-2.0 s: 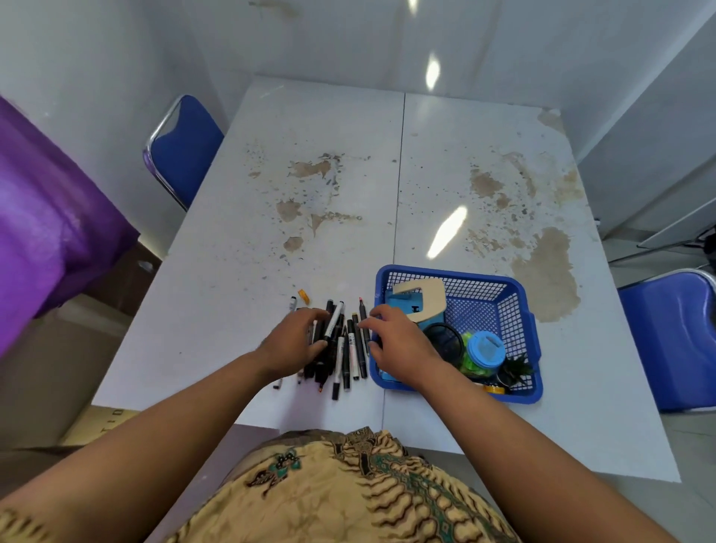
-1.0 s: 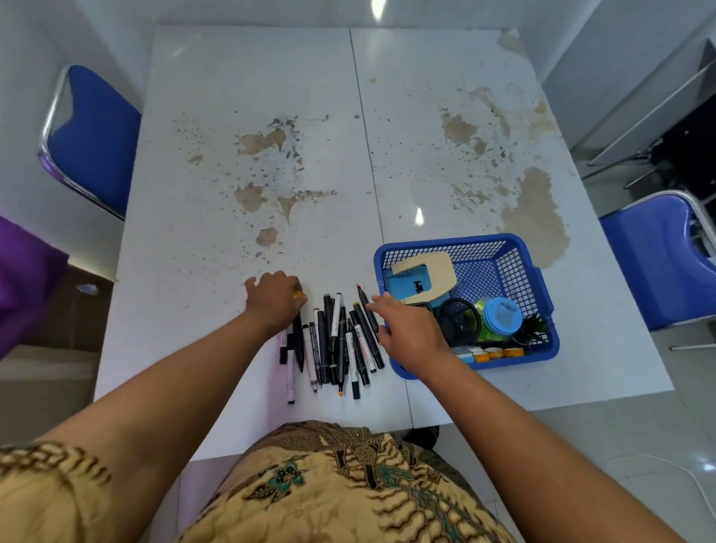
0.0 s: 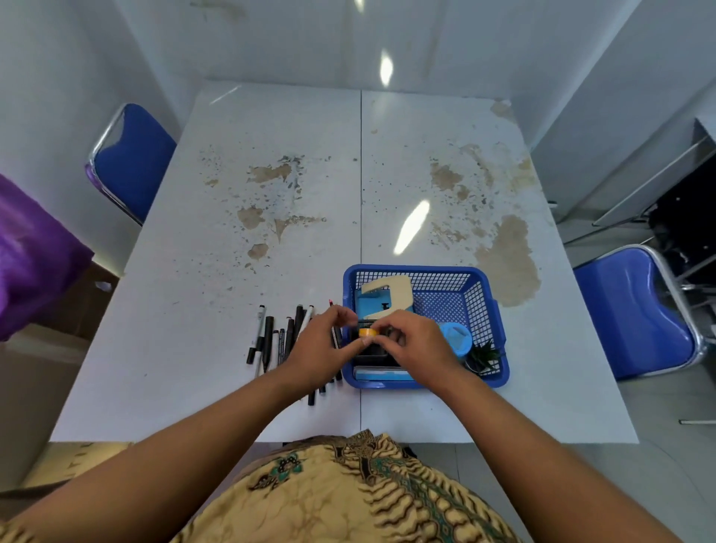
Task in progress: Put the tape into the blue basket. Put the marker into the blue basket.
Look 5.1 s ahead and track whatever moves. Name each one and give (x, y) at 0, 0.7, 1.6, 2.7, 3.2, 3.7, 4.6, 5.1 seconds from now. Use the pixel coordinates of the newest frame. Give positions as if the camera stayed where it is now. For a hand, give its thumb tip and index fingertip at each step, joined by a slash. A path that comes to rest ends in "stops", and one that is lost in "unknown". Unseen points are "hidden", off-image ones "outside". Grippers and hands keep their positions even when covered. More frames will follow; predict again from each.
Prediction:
small yellow tape roll: (367, 333) (452, 373) hidden (447, 372) stops
white marker with black cap: (305, 321) (305, 321) (305, 321) (305, 321) (306, 320) (356, 305) (440, 300) (433, 297)
left hand: (369, 341)/(358, 320) (375, 384)/(359, 327) (357, 380)/(348, 334) (302, 340)/(288, 338) (298, 340)/(292, 337) (343, 319)/(346, 312) (385, 363)/(350, 293) (376, 360)/(351, 292)
right hand: (375, 339)/(375, 329) (458, 371)/(453, 366) (441, 369)/(440, 375) (342, 361)/(339, 357) (345, 343)/(339, 344) (370, 288)/(372, 276) (468, 294)/(467, 292) (460, 294)/(461, 296)

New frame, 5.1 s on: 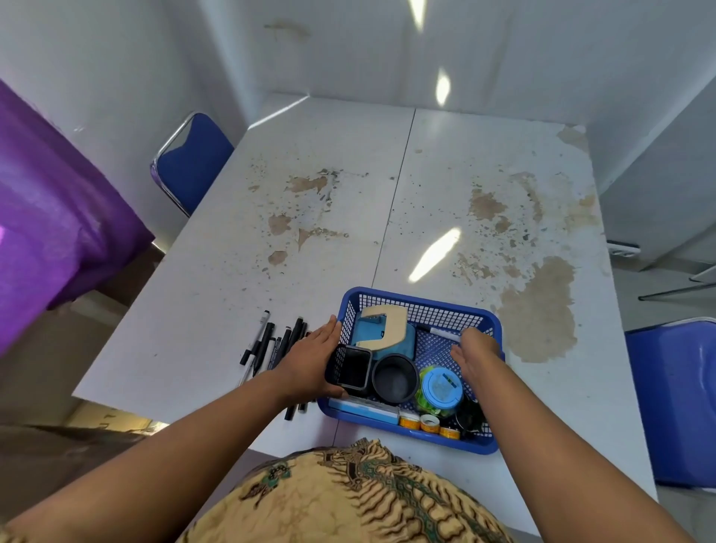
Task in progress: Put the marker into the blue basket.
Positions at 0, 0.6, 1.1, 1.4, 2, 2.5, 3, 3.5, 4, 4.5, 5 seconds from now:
white marker with black cap: (256, 337) (256, 337) (256, 337) (256, 337) (256, 337) (245, 324) (307, 304) (431, 323) (442, 338) stops
left hand: (350, 390)/(340, 315) (345, 385)/(339, 317) (270, 350)/(267, 339) (253, 339)/(247, 334) (252, 331)/(247, 337) (243, 330)/(235, 341) (299, 314)/(298, 313) (358, 375)/(353, 313) (333, 403)/(346, 320) (334, 404)/(346, 320) (286, 344)/(279, 328)
right hand: (463, 338)/(468, 339) (385, 319)/(374, 312) (321, 361)/(321, 330) (321, 364)/(321, 330) (321, 361)/(320, 335) (321, 363)/(321, 335) (316, 326)/(329, 316) (439, 318)/(433, 319) (452, 340)/(450, 338) (450, 340)/(445, 340) (322, 344)/(315, 339)

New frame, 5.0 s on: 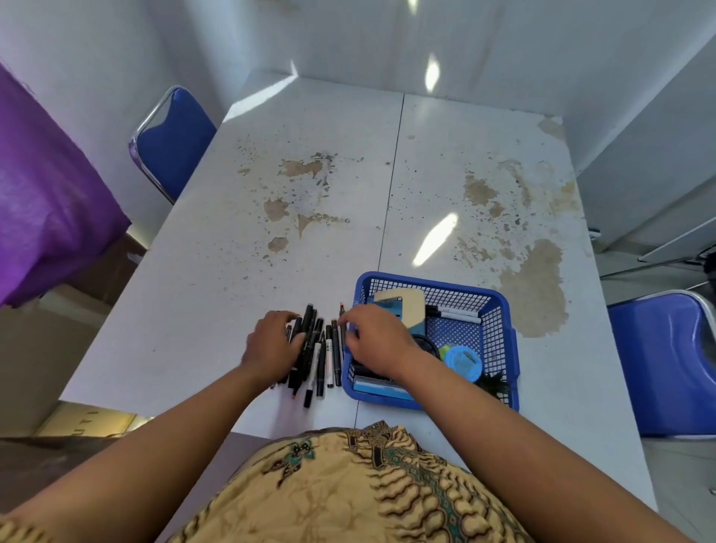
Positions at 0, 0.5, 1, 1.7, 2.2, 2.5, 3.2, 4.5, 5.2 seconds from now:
white marker with black cap: (245, 356) (245, 356) (240, 353) (379, 295) (469, 303) (471, 322) (449, 318) (457, 322) (457, 322)
thick black marker: (273, 334) (273, 334) (273, 334) (273, 334) (273, 334) (273, 334) (273, 334) (272, 328) (381, 302)
left hand: (305, 332)/(295, 315) (258, 359)/(255, 360) (245, 356)/(236, 366) (361, 300)/(361, 298) (409, 312)/(407, 305) (382, 332)/(362, 302) (369, 346)/(354, 313) (269, 342)/(262, 352) (360, 315)/(363, 304)
right hand: (351, 328)/(341, 325) (342, 357)/(331, 331) (347, 356)/(331, 333) (385, 310)/(382, 307) (470, 301)/(463, 300) (476, 325)/(471, 320) (457, 317)/(452, 316) (344, 356)/(349, 317) (382, 299)/(376, 298)

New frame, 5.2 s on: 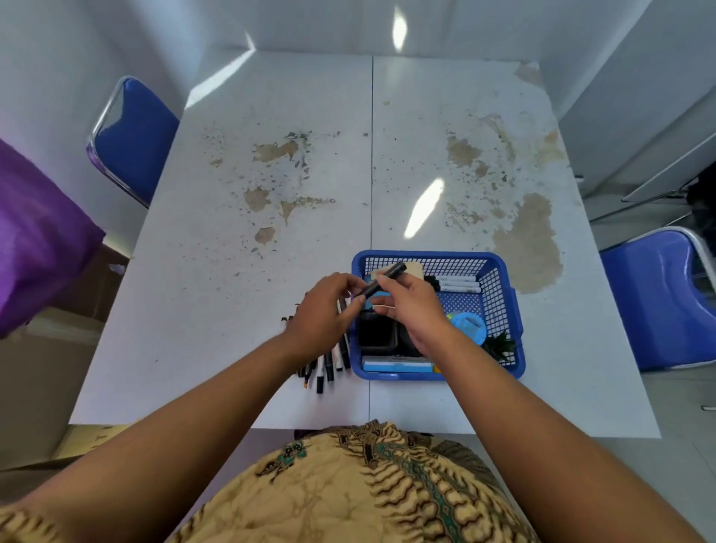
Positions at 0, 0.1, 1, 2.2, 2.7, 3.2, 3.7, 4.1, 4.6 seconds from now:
thick black marker: (381, 281) (410, 276) (462, 295) stops
gray and white pen: hidden hidden hidden (282, 322) (383, 298) (481, 280) (468, 297) (467, 313) (467, 313)
left hand: (363, 297)/(364, 285) (373, 304)/(369, 279) (374, 334)/(366, 294) (282, 328)/(278, 327) (372, 308)/(375, 294) (379, 349)/(374, 289) (379, 343)/(372, 287) (377, 345)/(372, 288) (335, 315)/(335, 290)
right hand: (383, 277)/(376, 277) (415, 270)/(409, 272) (467, 296)/(463, 297) (350, 337)/(346, 326) (370, 299)/(365, 297) (472, 279)/(467, 282) (476, 296)/(472, 296) (476, 299)/(473, 309) (392, 294)/(385, 281)

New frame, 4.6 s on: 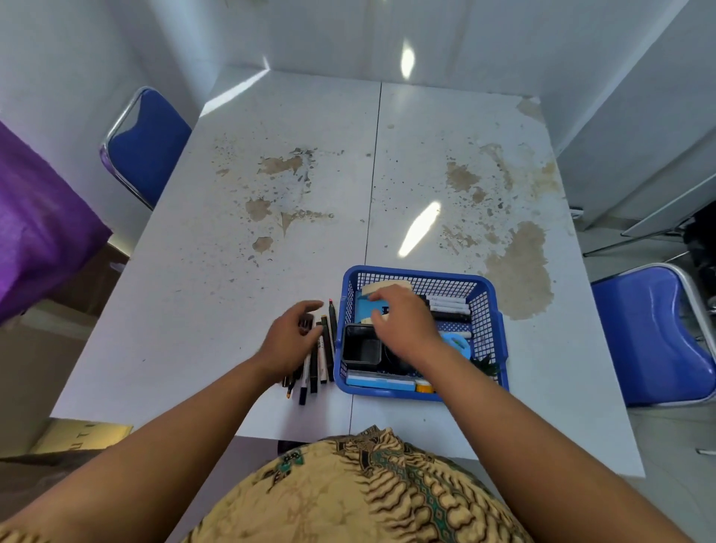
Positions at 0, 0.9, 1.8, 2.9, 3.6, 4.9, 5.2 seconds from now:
slim dark pen: (279, 345) (275, 354) (345, 314) (455, 316) (450, 310) hidden hidden
left hand: (321, 327)/(322, 303) (277, 358)/(272, 360) (343, 326)/(345, 326) (315, 347)/(316, 326) (289, 370)/(279, 352) (273, 362)/(268, 370) (286, 362)/(276, 363)
right hand: (377, 310)/(371, 297) (345, 353)/(333, 318) (344, 306)/(343, 318) (465, 327)/(466, 329) (446, 312)/(445, 322) (352, 348)/(339, 348) (351, 351)/(339, 351)

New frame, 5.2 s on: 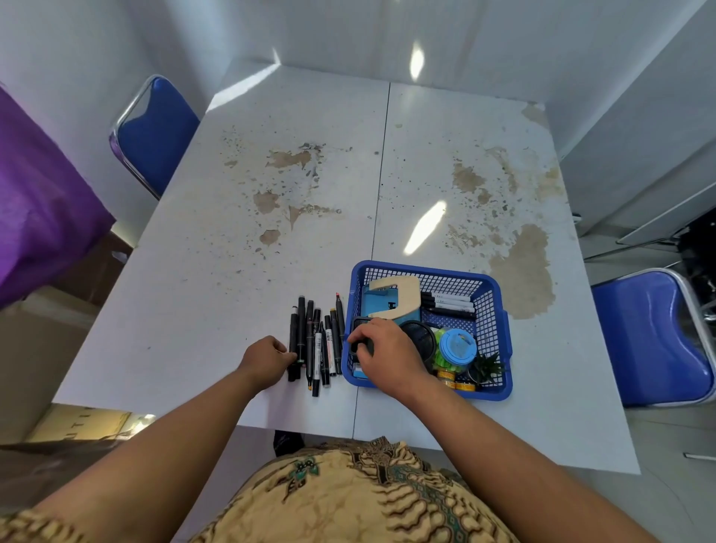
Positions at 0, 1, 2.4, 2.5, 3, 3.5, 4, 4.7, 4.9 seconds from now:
long black marker: (293, 346) (295, 335) (449, 314) (450, 315) (453, 314) stops
white pen: hidden hidden hidden hidden hidden hidden (290, 331) (367, 292) (396, 287)
left hand: (292, 353)/(283, 354) (294, 353)/(288, 352) (357, 343)/(361, 300) (356, 343)/(361, 300) (344, 320)/(350, 297) (286, 340)/(278, 335) (289, 340)/(283, 344) (355, 303)/(358, 293) (372, 302)/(373, 285)
right hand: (362, 343)/(349, 343) (368, 344)/(355, 343) (465, 313)/(465, 314) (467, 314)/(466, 317) (438, 290)/(436, 283) (351, 345)/(353, 303) (347, 354)/(353, 304) (367, 284)/(364, 283) (407, 275)/(399, 279)

